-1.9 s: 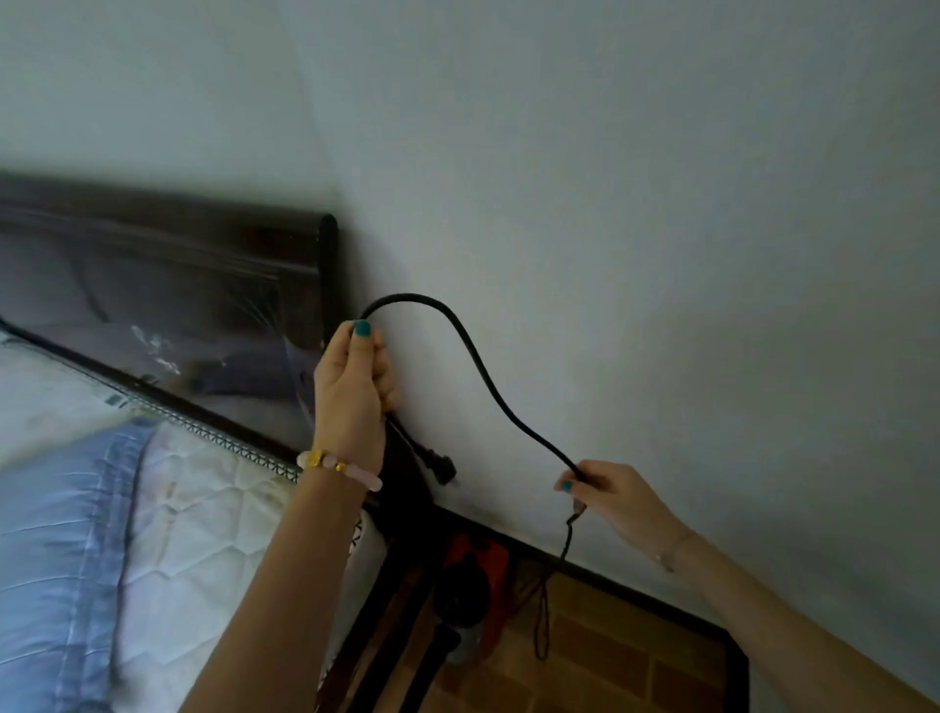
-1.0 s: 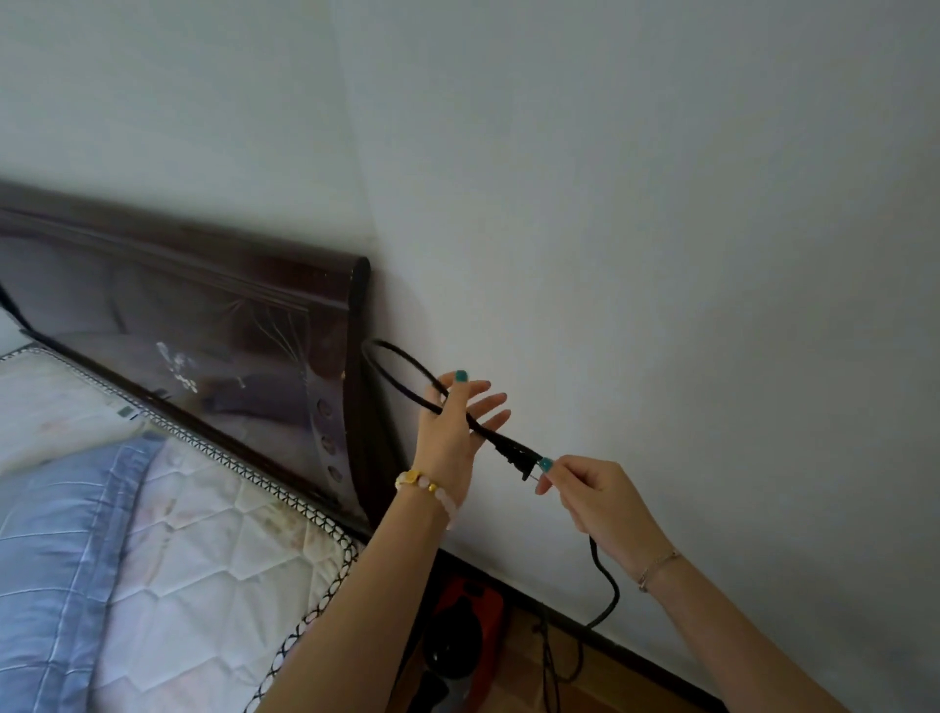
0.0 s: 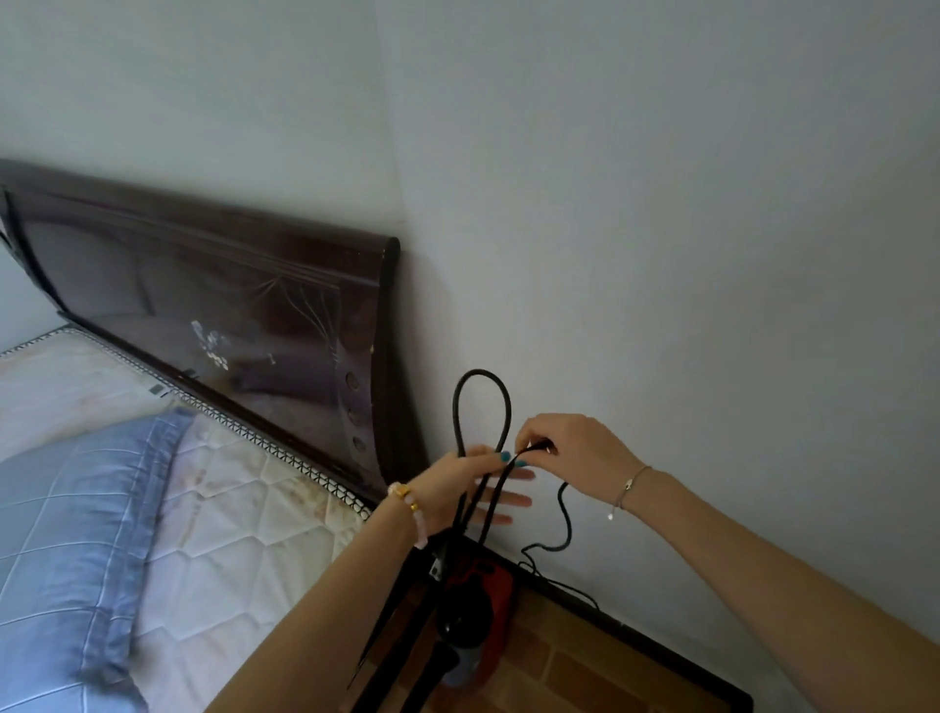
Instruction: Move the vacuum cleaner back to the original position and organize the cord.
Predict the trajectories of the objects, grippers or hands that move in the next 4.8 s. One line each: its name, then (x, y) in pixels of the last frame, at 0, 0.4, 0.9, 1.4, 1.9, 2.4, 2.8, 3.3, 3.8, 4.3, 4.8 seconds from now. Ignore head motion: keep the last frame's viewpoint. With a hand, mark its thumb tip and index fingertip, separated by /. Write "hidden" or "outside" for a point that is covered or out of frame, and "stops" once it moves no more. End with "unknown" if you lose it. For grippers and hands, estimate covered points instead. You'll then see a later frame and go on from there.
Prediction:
black vacuum power cord: (488, 478) (481, 436) (414, 426) (465, 449) (398, 435) (373, 464) (446, 511) (430, 492) (403, 492) (510, 519) (539, 519)
left hand: (515, 462)/(521, 470) (499, 448)/(495, 461) (427, 417)/(442, 408) (486, 422)/(493, 431) (379, 383)/(390, 403) (370, 410)/(366, 427) (471, 484)/(477, 491) (461, 489)/(466, 496) (429, 473)/(435, 471) (519, 529)/(526, 525) (549, 525)/(550, 543)
right hand: (517, 449)/(516, 449) (524, 446)/(536, 424) (529, 462)/(516, 451) (487, 445)/(483, 453) (485, 540)/(473, 539) (513, 505)/(493, 496) (487, 482)/(470, 479) (497, 515)/(492, 510) (521, 487)/(510, 478) (529, 482)/(527, 478) (551, 516)/(541, 480)

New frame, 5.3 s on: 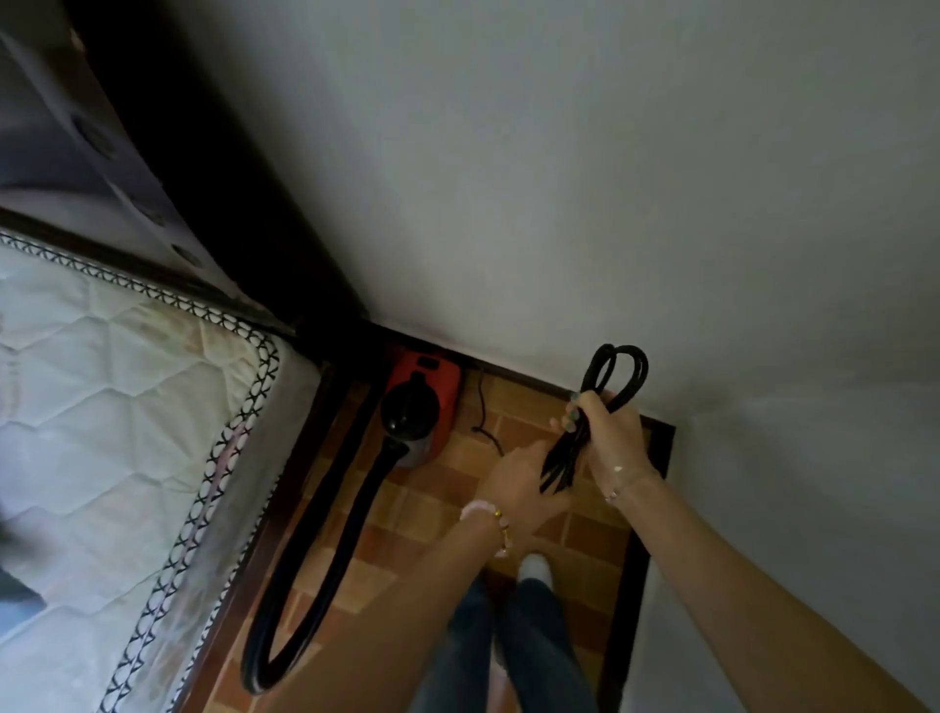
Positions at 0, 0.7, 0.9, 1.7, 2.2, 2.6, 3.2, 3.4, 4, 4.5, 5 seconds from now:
black vacuum power cord: (586, 419) (575, 462) (540, 465) (536, 469) (537, 436) (519, 430) (520, 423) (512, 420) (488, 404) (488, 414) (485, 417)
left hand: (572, 491)/(558, 459) (504, 454)/(511, 457) (501, 446)/(507, 439) (492, 438)/(494, 407) (505, 419)/(514, 418) (509, 420)/(518, 413) (514, 432)/(511, 414) (516, 442)/(510, 425) (493, 419)/(495, 423) (490, 427)/(482, 415) (478, 431)/(477, 409)
right hand: (571, 398)/(581, 407) (553, 419)/(566, 425) (520, 425)/(519, 429) (517, 447)/(532, 458) (527, 414)/(531, 423) (508, 412)/(513, 415) (512, 399)/(518, 404) (504, 396)/(509, 400) (475, 402)/(499, 374) (486, 413)/(489, 404) (483, 418)/(494, 404)

